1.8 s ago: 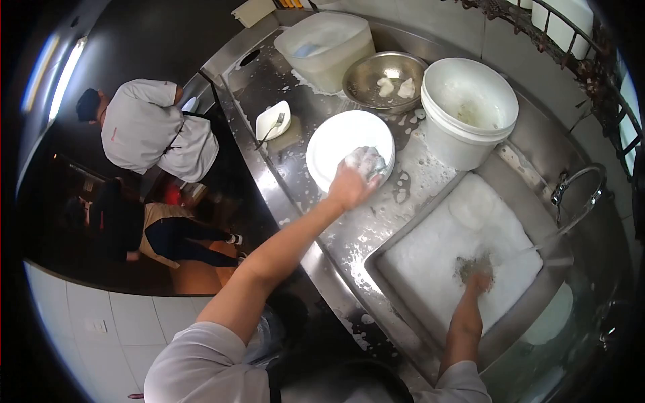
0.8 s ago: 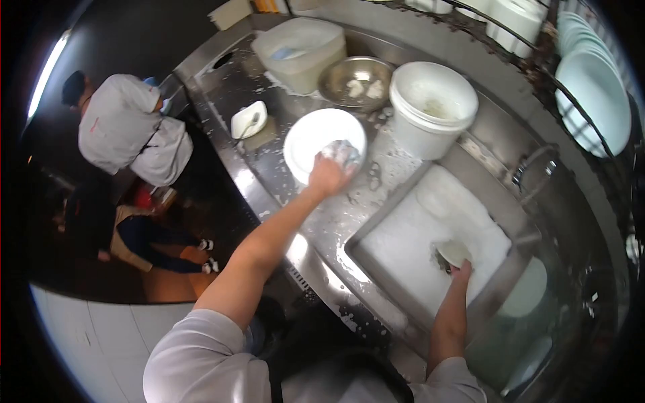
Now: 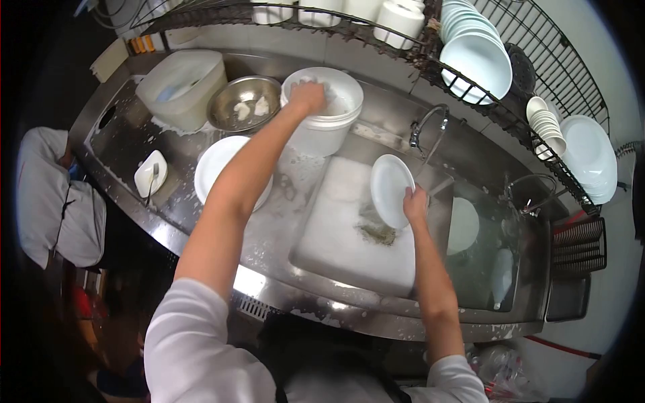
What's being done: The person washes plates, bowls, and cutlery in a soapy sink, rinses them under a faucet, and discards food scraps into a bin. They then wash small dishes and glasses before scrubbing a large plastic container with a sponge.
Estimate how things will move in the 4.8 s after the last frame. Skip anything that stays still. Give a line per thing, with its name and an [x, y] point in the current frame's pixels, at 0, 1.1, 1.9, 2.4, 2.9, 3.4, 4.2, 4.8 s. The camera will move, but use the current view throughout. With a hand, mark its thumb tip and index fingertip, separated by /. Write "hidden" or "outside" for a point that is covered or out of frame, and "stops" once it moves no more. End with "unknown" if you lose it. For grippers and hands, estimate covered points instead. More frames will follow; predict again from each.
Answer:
blue and green sponge: hidden [360, 211] [313, 212] [285, 213] [282, 219] [280, 220] [384, 200] [396, 224]
round white plate: [392, 190] [373, 215] [305, 198] [228, 171] stops
round white plate: hidden hidden hidden hidden hidden hidden [384, 232] [399, 224]
left hand: [323, 106]/[320, 95] [391, 221]/[387, 203] [276, 206]/[278, 202] [287, 217]/[280, 207] [303, 219]/[298, 199] [304, 219]/[299, 199] [398, 215]/[394, 211] [411, 231]/[407, 229]
right hand: [409, 190]/[410, 188] [406, 214]/[397, 220] [332, 205]/[330, 198] [307, 185]/[305, 189] [383, 223]/[383, 224] [386, 219]/[385, 218] [418, 234]/[412, 244] [430, 228]/[418, 239]

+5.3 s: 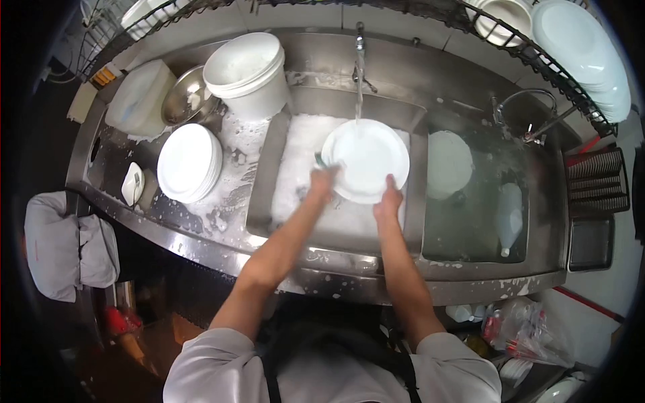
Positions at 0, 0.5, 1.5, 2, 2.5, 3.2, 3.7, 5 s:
blue and green sponge: [321, 161] [293, 149] [246, 67] stops
round white plate: [366, 160] [323, 161] [209, 160] [196, 167] [286, 203] [476, 187] [457, 162] hidden
stack of white plates: [190, 164] [190, 164] [190, 164] [207, 172] [289, 202] [472, 187] [453, 164] hidden
left hand: [339, 162]/[336, 160] [302, 165]/[300, 164] [163, 142]/[161, 146] [180, 167]/[187, 169] [254, 196]/[263, 189] [463, 175]/[447, 169] [449, 200]/[443, 190] [140, 200]/[134, 192]
right hand: [386, 175]/[384, 173] [348, 170]/[348, 168] [228, 156]/[238, 152] [219, 162]/[235, 164] [325, 204]/[332, 192] [488, 197]/[479, 192] [460, 179]/[463, 170] [432, 141]/[427, 141]

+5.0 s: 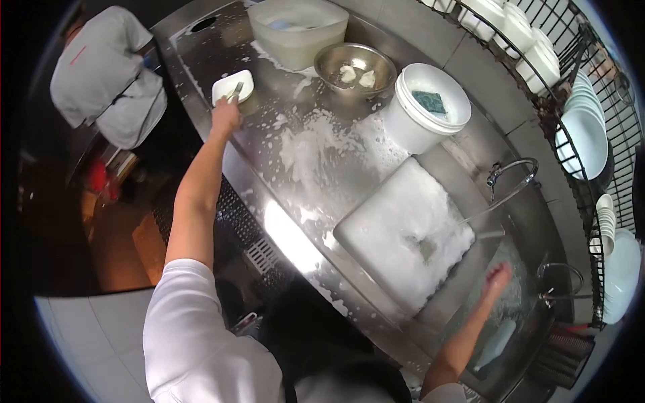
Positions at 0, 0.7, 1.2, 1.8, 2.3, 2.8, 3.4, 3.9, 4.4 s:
small square white bowl: [233, 88] [305, 153] [388, 198] [442, 220] [420, 204] hidden hidden hidden hidden
metal fork: [235, 94] [310, 153] hidden hidden hidden hidden hidden hidden hidden
left hand: [236, 112]/[236, 100] [284, 166]/[292, 159] [319, 18]/[327, 16] [428, 102]/[431, 93] [418, 96]/[426, 90] [425, 94]/[424, 84] [414, 219]/[417, 215] [399, 246]/[397, 242] [396, 253]/[394, 249]
right hand: [503, 263]/[500, 261] [313, 153]/[316, 155] [391, 220]/[391, 212] [438, 237]/[439, 233] [430, 215]/[429, 216] [412, 199]/[409, 200] [485, 189]/[497, 181] [481, 262]/[495, 256] [482, 263]/[494, 257]

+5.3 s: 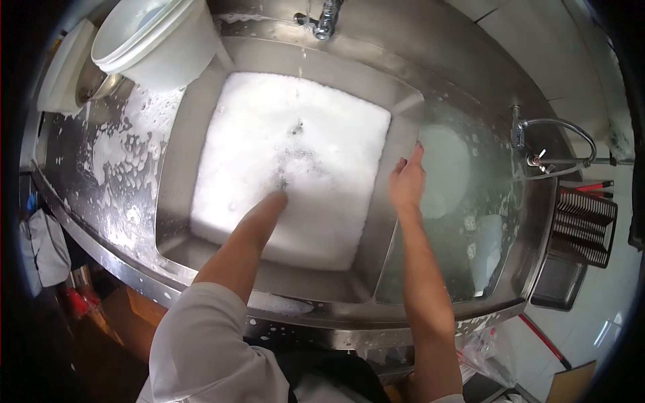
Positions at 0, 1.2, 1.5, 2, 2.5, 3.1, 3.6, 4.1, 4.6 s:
cut plastic jug scoop: [486, 252] [486, 252] [486, 252] [486, 252] [486, 252] [486, 252] [486, 252] [486, 252] [477, 218]
handful of food scraps: hidden hidden [156, 124] [102, 74] stops
left hand: [294, 194]/[291, 189] [295, 195]/[296, 192] [113, 132]/[127, 128] [103, 119]/[113, 116] [283, 177]/[279, 176] [282, 185]/[281, 184] [292, 172]/[294, 168] [442, 226]/[445, 215] [428, 234]/[423, 229]
right hand: [404, 161]/[417, 146] [403, 159]/[417, 146] [405, 158]/[418, 147] [407, 159]/[420, 146] [404, 158]/[418, 148] [404, 158]/[416, 152] [408, 159]/[419, 149] [501, 254]/[486, 247] [490, 237]/[481, 232]

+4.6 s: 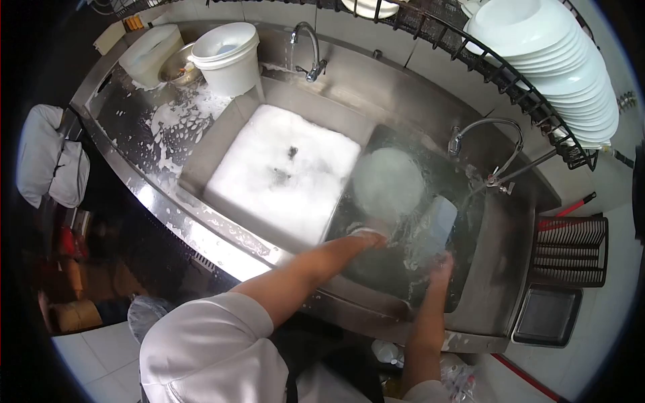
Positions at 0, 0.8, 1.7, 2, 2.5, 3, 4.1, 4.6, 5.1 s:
metal strainer bowl: [180, 66] [180, 66] [176, 78] [170, 88] [146, 133] [137, 313] [140, 337] [131, 333] [147, 308]
cut plastic jug scoop: [432, 230] [348, 108] [199, 151] [184, 136] [423, 259] [441, 232] [405, 270] [438, 256] [470, 243]
handful of food scraps: [184, 71] [184, 71] [181, 85] [172, 99] [153, 138] [148, 308] [155, 330] hidden hidden
left hand: [383, 238]/[381, 236] [324, 75]/[330, 78] [174, 96]/[176, 95] [165, 99]/[168, 97] [140, 171]/[144, 161] [160, 341]/[156, 333] [137, 341]/[139, 341] [125, 343]/[123, 342] [119, 325]/[120, 315]
right hand: [448, 250]/[441, 247] [401, 115]/[406, 125] [236, 148]/[240, 153] [224, 109]/[230, 118] [444, 249]/[452, 262] [448, 228]/[462, 234] [433, 287]/[442, 292] [447, 272]/[453, 281] [461, 235]/[466, 239]

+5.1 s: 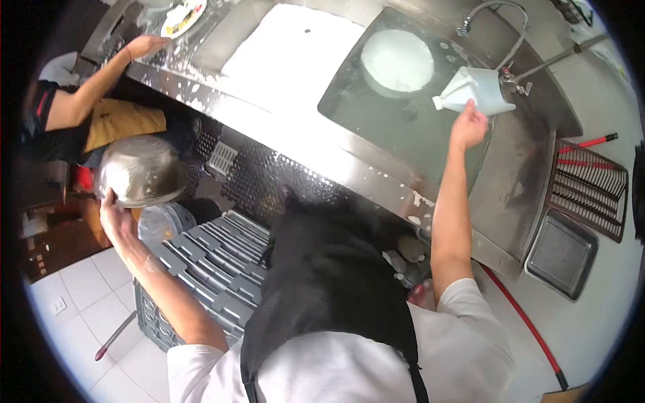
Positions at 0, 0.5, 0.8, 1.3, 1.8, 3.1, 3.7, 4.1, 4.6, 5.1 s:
metal strainer bowl: [141, 171] [239, 48] [273, 40] [297, 37] [308, 32] [513, 119] [521, 188] [533, 184] stops
cut plastic jug scoop: [474, 92] [473, 79] [455, 106] [455, 115] [366, 36] [476, 158] stops
left hand: [109, 187]/[114, 180] [207, 47]/[215, 42] [257, 17]/[265, 18] [294, 16]/[297, 18] [308, 15]/[306, 17] [488, 150]/[496, 147] [453, 175]/[475, 166] [327, 118]/[322, 103] [327, 119]/[321, 104] unknown
right hand: [469, 99]/[476, 111] [468, 85]/[459, 91] [457, 127]/[454, 123] [473, 117]/[468, 125] [402, 41]/[406, 57] [524, 176]/[500, 159] [514, 218]/[503, 211] [497, 197]/[493, 195] stops

